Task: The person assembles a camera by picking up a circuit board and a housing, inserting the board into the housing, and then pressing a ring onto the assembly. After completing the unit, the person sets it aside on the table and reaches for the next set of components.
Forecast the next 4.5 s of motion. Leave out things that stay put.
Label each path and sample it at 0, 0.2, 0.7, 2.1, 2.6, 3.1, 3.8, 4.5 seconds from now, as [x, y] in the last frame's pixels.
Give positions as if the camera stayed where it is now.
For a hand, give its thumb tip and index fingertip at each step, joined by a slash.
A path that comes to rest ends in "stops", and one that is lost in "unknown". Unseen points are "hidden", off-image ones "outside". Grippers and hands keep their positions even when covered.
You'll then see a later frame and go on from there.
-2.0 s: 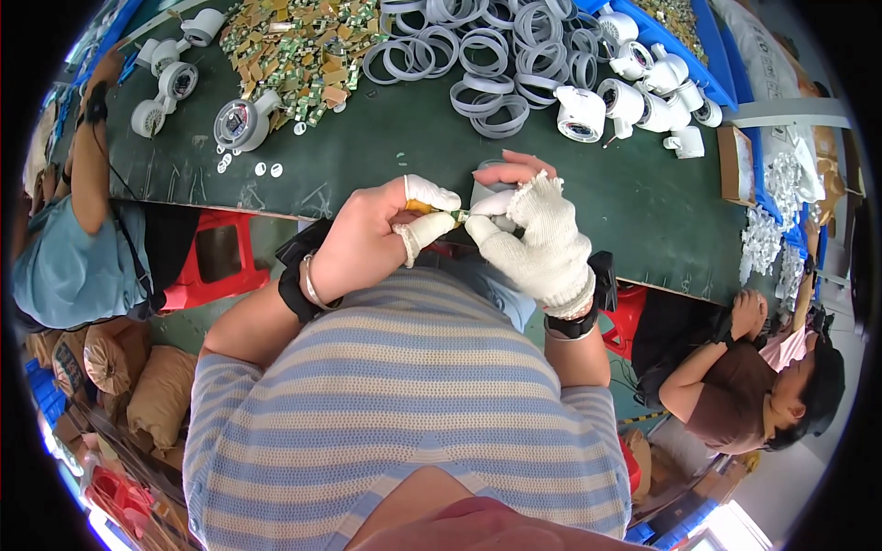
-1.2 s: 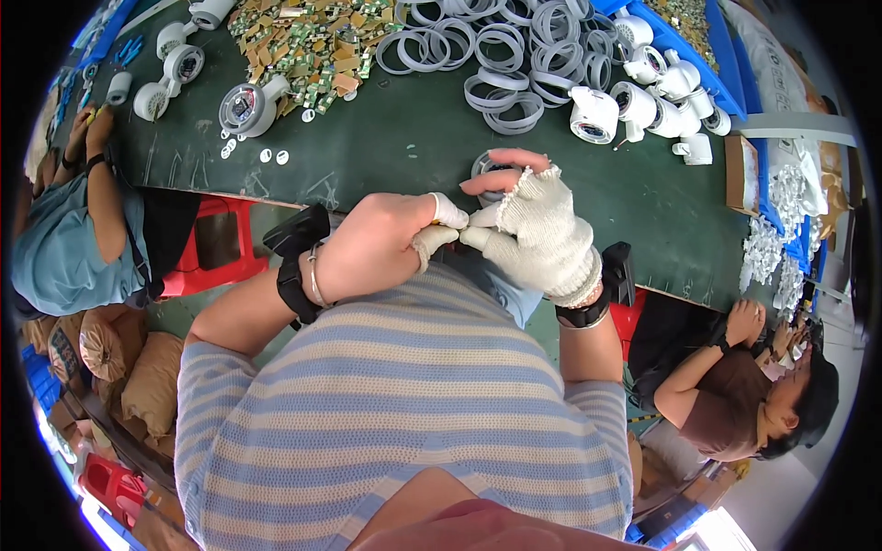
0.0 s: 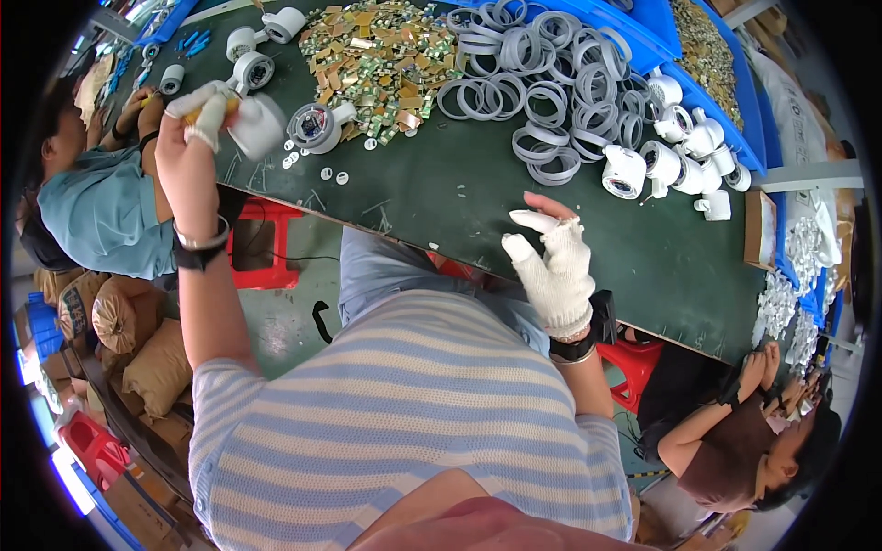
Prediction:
white camera housing with gray ring: [256, 125] [216, 96] [229, 90] stops
white camera housing with gray ring: [314, 128] [314, 128] [416, 193] [516, 262] [528, 260] [529, 257] [521, 245] [508, 244]
small green circuit board: hidden hidden hidden [488, 216] [495, 248] [497, 259] [493, 256] [488, 267]
left hand: [220, 102]/[220, 92] [246, 101]/[226, 87] [388, 179]/[403, 141] [477, 210]/[494, 195] [479, 253]/[486, 232] [481, 268]/[488, 248] [478, 266]/[484, 247] [474, 273]/[482, 256]
right hand: [508, 246]/[519, 216] [516, 243]/[522, 220] [506, 247]/[508, 225] [514, 260]/[513, 254] [515, 261]/[517, 255] [514, 275]/[518, 268] [510, 267]/[515, 257] [500, 275]/[509, 263]

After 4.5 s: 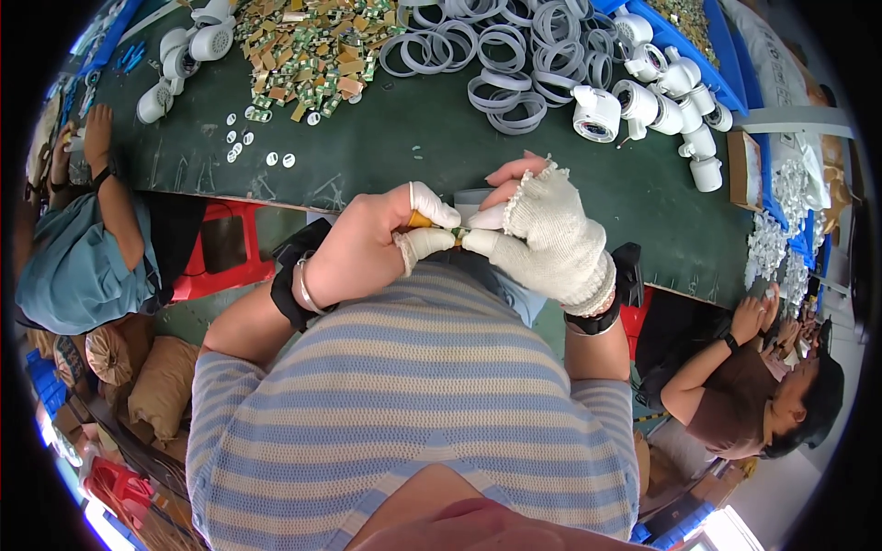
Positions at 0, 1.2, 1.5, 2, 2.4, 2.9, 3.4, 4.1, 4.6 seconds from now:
white camera housing with gray ring: [477, 208] [168, 104] stops
white camera housing: [706, 174] [702, 184] [468, 192] [413, 185] [441, 232] [437, 181] [441, 208] [458, 166] [463, 175]
gray plastic ring: hidden hidden hidden [547, 150] [495, 251] [498, 195] [494, 230] [478, 199] [476, 206]
left hand: [444, 244]/[450, 224] [417, 213]/[423, 151] [469, 232]/[465, 152] [403, 187]/[410, 129] [439, 260]/[490, 214] [413, 219]/[468, 191] [424, 231]/[478, 213] [446, 222]/[448, 123] [465, 251]/[453, 128]
right hand: [474, 242]/[481, 228] [684, 178]/[707, 181] [479, 235]/[497, 164] [544, 191]/[549, 178] [527, 257]/[528, 256] [518, 240]/[519, 200] [512, 252]/[507, 247] [510, 227]/[505, 195] [504, 226]/[506, 198]

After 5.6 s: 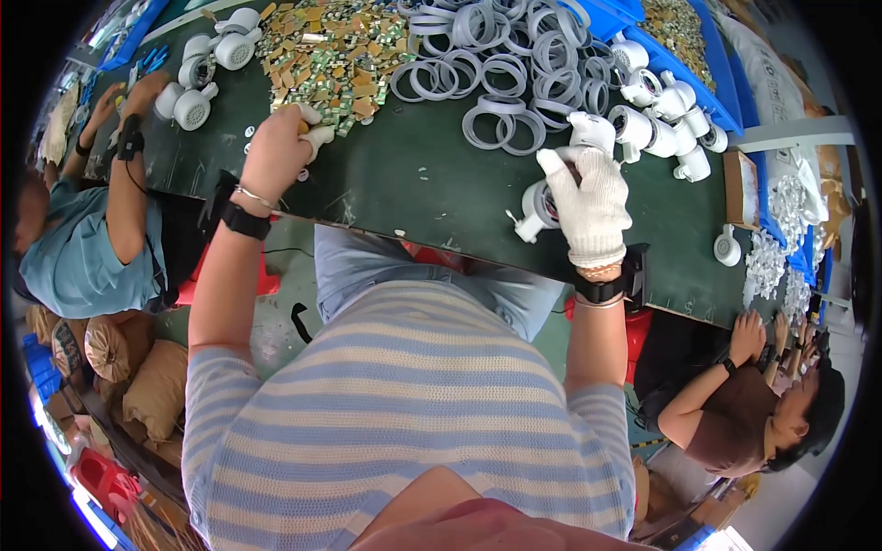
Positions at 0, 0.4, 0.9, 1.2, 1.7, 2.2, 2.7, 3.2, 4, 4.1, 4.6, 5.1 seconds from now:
white camera housing: [543, 208] [545, 200] [493, 249] [504, 236] [496, 234] [484, 230] [320, 175] [208, 86] stops
white camera housing: [693, 165] [693, 165] [693, 165] [693, 165] [693, 165] [693, 165] [693, 165] [699, 167] [394, 182] [395, 190] [416, 213] [459, 177]
gray plastic ring: [551, 204] [552, 195] [530, 205] [516, 212] [490, 224] [480, 222] [334, 180] hidden hidden hidden hidden hidden
gray plastic ring: hidden hidden hidden hidden hidden hidden hidden hidden [488, 125] [493, 129] [480, 210] [467, 221]
small green circuit board: hidden hidden [473, 216] [472, 225] [469, 244] [461, 245] hidden hidden hidden hidden hidden hidden
left hand: [323, 134]/[308, 125] [333, 127]/[336, 94] [456, 214]/[463, 196] [454, 232]/[460, 207] [460, 256]/[463, 237] [450, 252]/[454, 236] [282, 141]/[281, 130] [385, 193]/[354, 105] [384, 174]/[390, 138] [400, 202]/[397, 146] [434, 262]/[463, 200] [451, 262]/[452, 146]
right hand: [546, 168]/[563, 167] [514, 229]/[521, 212] [492, 238]/[494, 231] [492, 239]/[493, 234] [493, 250]/[496, 243] [474, 250]/[479, 241] [492, 244]/[503, 205] [706, 158]/[722, 161] [495, 163]/[495, 140] [498, 163]/[500, 149] [504, 249]/[500, 228] [498, 242]/[498, 209]

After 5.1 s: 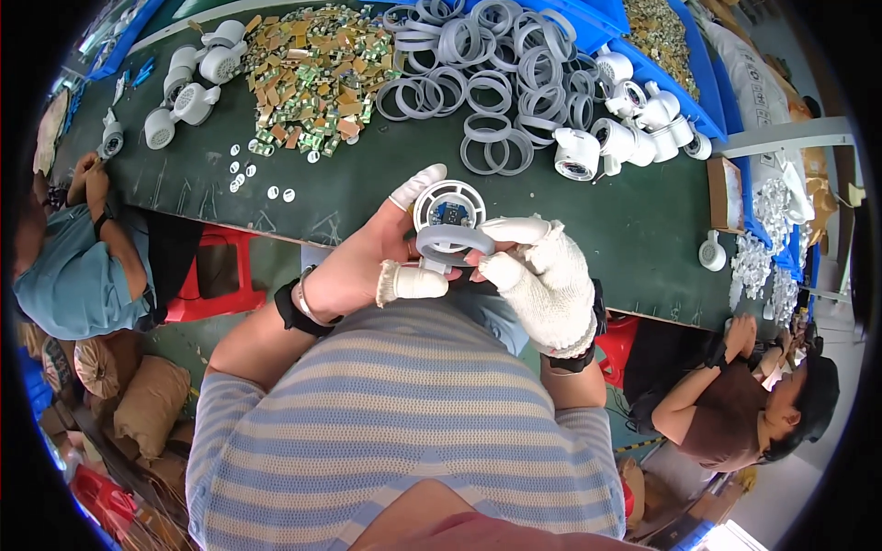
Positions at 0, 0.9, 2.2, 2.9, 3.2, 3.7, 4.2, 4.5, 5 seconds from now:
white camera housing: [449, 212] [432, 221] [429, 269] [535, 221] [491, 230] [484, 265] [476, 267] [478, 268] [471, 253]
gray plastic ring: [455, 245] [453, 230] [442, 275] [539, 216] [471, 223] hidden hidden hidden hidden
small green circuit board: hidden hidden hidden [342, 163] [445, 219] [458, 234] [453, 242] [455, 253] [452, 263]
left hand: [440, 287]/[438, 168] [448, 273]/[445, 176] [453, 318]/[470, 236] [335, 172]/[335, 149] [431, 233]/[441, 206] [443, 245]/[461, 222] [443, 253]/[447, 231] [447, 263]/[452, 244] [438, 274]/[443, 254]
right hand: [486, 265]/[485, 232] [471, 245]/[485, 208] [431, 266]/[442, 212] [501, 254]/[507, 239] [501, 240]/[507, 237] [476, 255]/[480, 243] [474, 254]/[481, 245] [472, 262]/[480, 251] [466, 272]/[470, 260]

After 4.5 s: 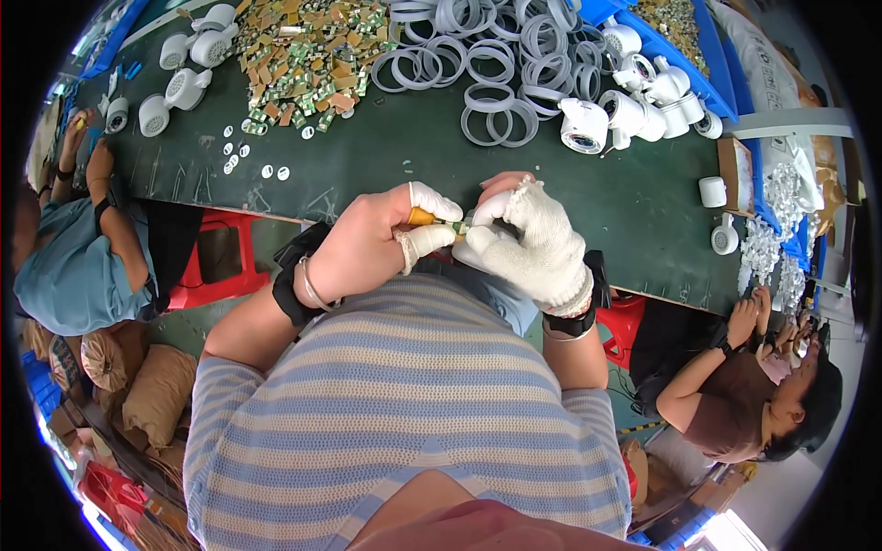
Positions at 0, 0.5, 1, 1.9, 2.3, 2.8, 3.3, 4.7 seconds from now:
white camera housing: [478, 241] [473, 226] [300, 155] [157, 80] stops
white camera housing: [584, 125] [584, 125] [584, 125] [465, 223] [390, 192] [414, 214] [427, 228] [451, 186]
gray plastic ring: [487, 124] [487, 124] [487, 124] [487, 124] [486, 137] [499, 184] [487, 225] [460, 221]
left hand: [448, 238]/[453, 218] [439, 249]/[443, 228] [242, 123]/[241, 107] [436, 248]/[482, 186] [400, 230]/[389, 155] [411, 249]/[428, 180] [416, 261]/[458, 209] [445, 262]/[432, 141]
right hand: [475, 237]/[483, 225] [468, 247]/[472, 234] [479, 239]/[484, 201] [444, 248]/[488, 162] [492, 170]/[485, 159] [504, 232]/[494, 222] [503, 277]/[500, 251] [492, 242]/[493, 209]

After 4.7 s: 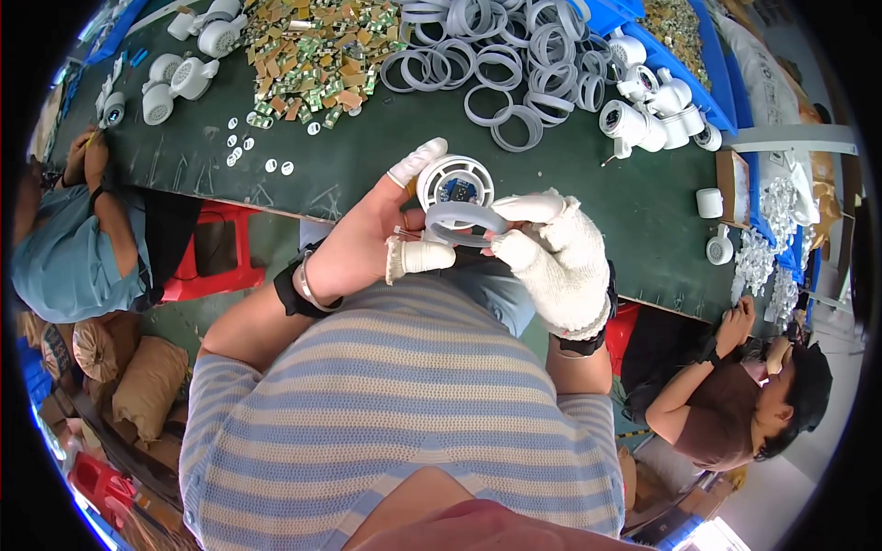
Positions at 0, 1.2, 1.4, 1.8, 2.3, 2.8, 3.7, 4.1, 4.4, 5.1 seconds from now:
white camera housing: [455, 189] [538, 192] [535, 191] [490, 216] [481, 247] [481, 238] [479, 226] [477, 227] [480, 227] [489, 221]
gray plastic ring: [464, 223] [548, 188] [544, 183] [478, 213] hidden hidden [477, 209] [478, 208] [472, 216] [476, 205]
small green circuit board: hidden hidden hidden [449, 170] [464, 222] [461, 226] [459, 227] [460, 220] [453, 211] [462, 225]
left hand: [448, 263]/[438, 144] [331, 117]/[316, 112] [339, 132]/[328, 126] [430, 178]/[433, 155] [449, 234]/[464, 206] [451, 236]/[466, 213] [443, 242]/[450, 219] [442, 233]/[451, 210] [437, 223]/[444, 203] [452, 237]/[460, 216]
right hand: [495, 245]/[497, 213] [530, 157]/[550, 155] [520, 197]/[532, 180] [514, 214]/[518, 207] [488, 235]/[492, 224] [485, 237]/[492, 230] [477, 239]/[482, 225] stops

